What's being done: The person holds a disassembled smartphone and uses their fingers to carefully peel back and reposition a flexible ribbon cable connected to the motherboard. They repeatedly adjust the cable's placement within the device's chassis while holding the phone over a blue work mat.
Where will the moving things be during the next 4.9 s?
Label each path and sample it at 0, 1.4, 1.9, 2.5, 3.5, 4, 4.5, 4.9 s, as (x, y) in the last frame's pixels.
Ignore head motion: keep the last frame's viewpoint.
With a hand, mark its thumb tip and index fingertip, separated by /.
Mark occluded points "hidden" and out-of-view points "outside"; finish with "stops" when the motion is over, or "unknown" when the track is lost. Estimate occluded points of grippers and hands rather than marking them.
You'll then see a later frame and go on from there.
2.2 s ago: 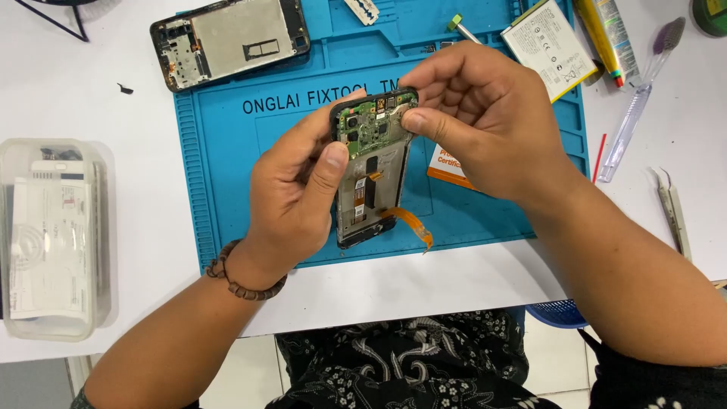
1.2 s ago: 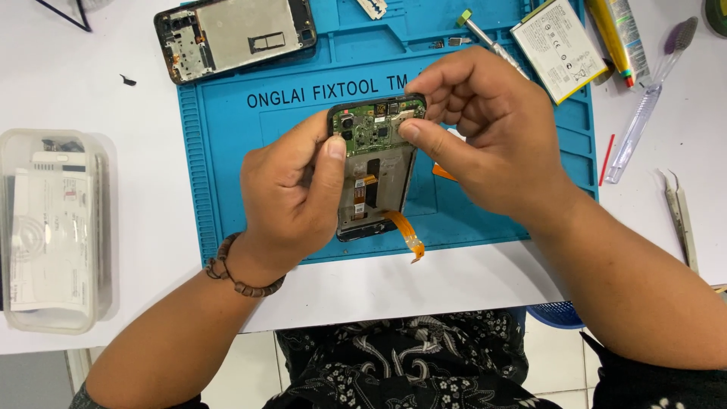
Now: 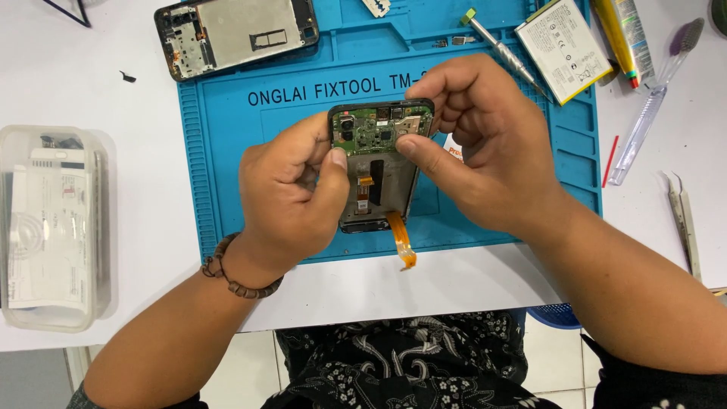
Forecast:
disassembled smartphone with green motherboard and orange ribbon cables: (378, 165) (373, 175) (374, 177) (387, 157) (379, 164) (355, 137) (356, 130) (355, 131)
left hand: (338, 150)/(368, 137) (321, 146)/(342, 126) (330, 152)/(343, 136) (360, 179)/(364, 91) (364, 157)/(364, 131) (326, 129)/(308, 133) (339, 135)/(325, 130) (338, 133)/(323, 90)
right hand: (402, 140)/(417, 96) (401, 161)/(416, 119) (401, 161)/(416, 119) (416, 131)/(434, 91) (404, 144)/(418, 105) (400, 139)/(422, 60) (365, 160)/(359, 153) (369, 164)/(360, 173)

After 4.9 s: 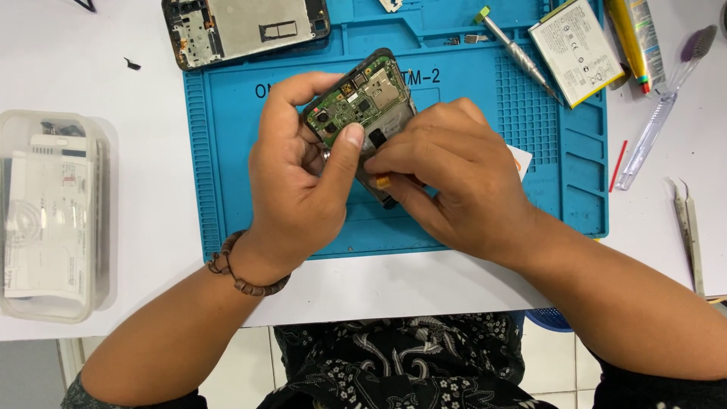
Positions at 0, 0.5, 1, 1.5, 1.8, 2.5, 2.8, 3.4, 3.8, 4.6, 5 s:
disassembled smartphone with green motherboard and orange ribbon cables: (370, 127) (378, 128) (377, 130) (378, 130) (377, 130) (374, 132) (375, 132) (375, 131) (375, 132) (384, 149) (385, 153)
left hand: (353, 129)/(339, 85) (357, 145)/(355, 82) (371, 148)/(357, 86) (367, 145)/(355, 87) (366, 143)/(354, 86) (362, 142)/(349, 91) (366, 143)/(353, 89) (366, 145)/(357, 89) (363, 141)/(351, 89) (363, 159)/(366, 104) (365, 160)/(367, 103)
right hand: (382, 162)/(374, 170) (386, 157)/(389, 156) (370, 168)/(380, 164) (370, 169)/(384, 160) (373, 168)/(381, 160) (369, 166)/(386, 158) (373, 164)/(385, 161) (376, 163)/(381, 153) (372, 165)/(385, 162) (413, 141)/(438, 125) (411, 146)/(435, 131)

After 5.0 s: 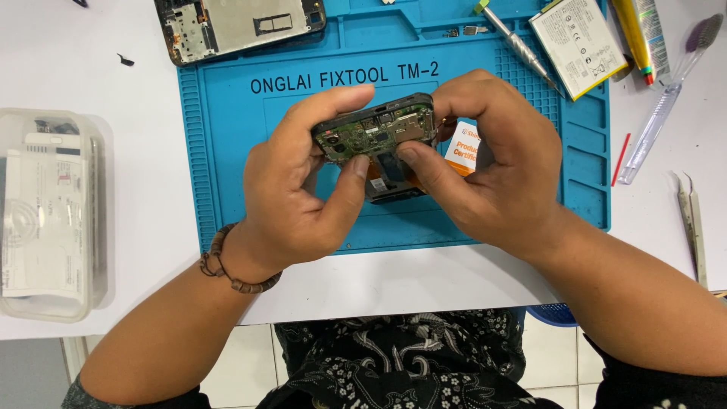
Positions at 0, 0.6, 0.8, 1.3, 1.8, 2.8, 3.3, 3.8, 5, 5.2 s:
disassembled smartphone with green motherboard and orange ribbon cables: (381, 149) (384, 141) (390, 141) (401, 147) (406, 151) (404, 155) (405, 161) (403, 174) (399, 199) (400, 200)
left hand: (360, 156)/(362, 97) (366, 157)/(363, 90) (367, 164)/(371, 95) (368, 172)/(379, 104) (380, 176)/(386, 120) (380, 172)/(385, 121) (377, 180)/(373, 121) (380, 189)/(383, 140) (360, 188)/(393, 164) (359, 192)/(394, 171)
right hand: (407, 141)/(432, 126) (411, 142)/(454, 113) (401, 143)/(389, 150) (403, 145)/(390, 158) (405, 144)/(401, 158) (404, 160)/(459, 105) (398, 171)/(448, 121) (396, 182)/(453, 139) (410, 190)/(452, 176) (409, 197)/(451, 179)

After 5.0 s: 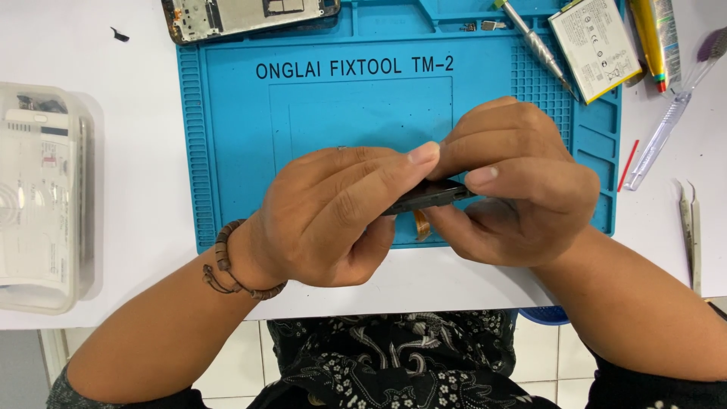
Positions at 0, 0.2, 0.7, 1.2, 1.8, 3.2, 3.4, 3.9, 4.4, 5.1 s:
disassembled smartphone with green motherboard and orange ribbon cables: (416, 198) (416, 199) (419, 201) (421, 199) (398, 125) (400, 118) (404, 120) (401, 115) stops
left hand: (373, 184)/(415, 162) (372, 188)/(415, 169) (376, 183)/(418, 173) (382, 184)/(431, 179) (377, 133)/(349, 63) (393, 155)/(352, 37) (396, 161)/(356, 32) (389, 155)/(352, 28) (391, 155)/(359, 32) (391, 164)/(357, 37)
right hand: (425, 188)/(476, 177) (423, 196)/(475, 179) (426, 192)/(473, 182) (433, 183)/(472, 179) (378, 178)/(415, 129) (412, 143)/(458, 120) (413, 135)/(426, 134) (408, 133)/(413, 123) (408, 135)/(408, 120) (411, 130)/(405, 124)

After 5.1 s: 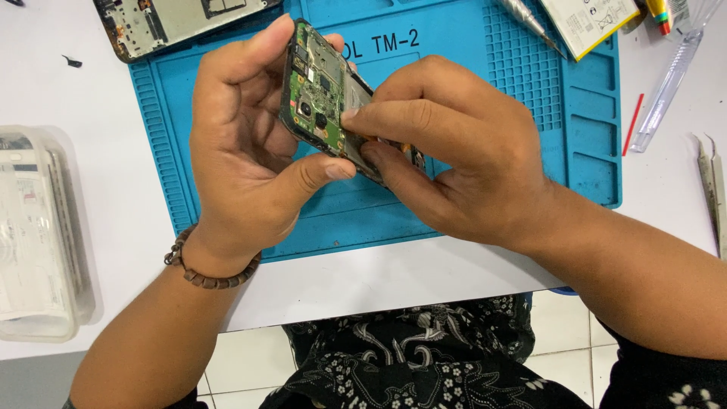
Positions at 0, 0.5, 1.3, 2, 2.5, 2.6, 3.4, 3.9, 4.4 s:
disassembled smartphone with green motherboard and orange ribbon cables: (348, 115) (338, 97) (360, 150) (386, 112) (379, 121) (378, 123) (369, 134) (361, 146) (359, 151)
left hand: (345, 170)/(283, 34) (322, 128)/(287, 14) (335, 137)/(340, 82) (378, 172)/(345, 49) (363, 147)/(361, 101) (360, 147)/(357, 107) (354, 142)/(348, 136) (345, 139)/(356, 109) (343, 145)/(358, 120)
right hand: (364, 130)/(352, 125) (352, 156)/(338, 115) (371, 127)/(386, 119) (411, 81)/(421, 66) (402, 100)/(408, 70) (400, 101)/(406, 72) (388, 115)/(397, 88) (378, 125)/(381, 95) (377, 129)/(378, 98)

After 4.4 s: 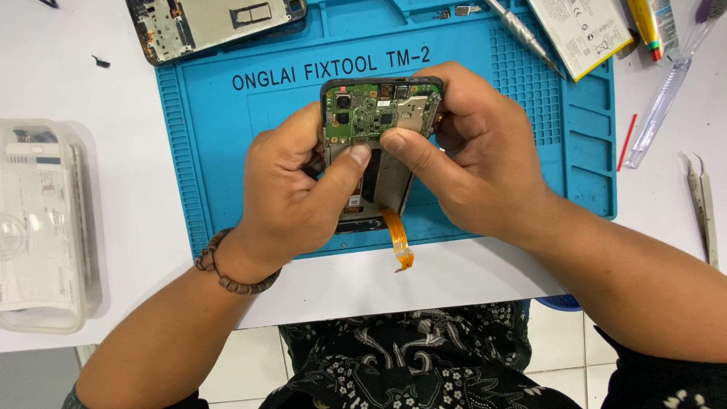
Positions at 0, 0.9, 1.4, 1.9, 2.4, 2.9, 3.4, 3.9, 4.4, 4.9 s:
disassembled smartphone with green motherboard and orange ribbon cables: (374, 152) (376, 152) (366, 142) (347, 134) (333, 127) (342, 137) (349, 139) (351, 141) (353, 144) (346, 144)
left hand: (359, 146)/(374, 125) (363, 144)/(376, 115) (357, 132)/(363, 106) (327, 122)/(277, 151) (316, 114)/(299, 126) (326, 122)/(287, 157) (334, 127)/(289, 161) (335, 128)/(288, 161) (337, 130)/(290, 164) (334, 126)/(307, 152)
right hand: (392, 133)/(393, 105) (393, 133)/(396, 109) (429, 111)/(438, 48) outside outside outside outside outside outside outside

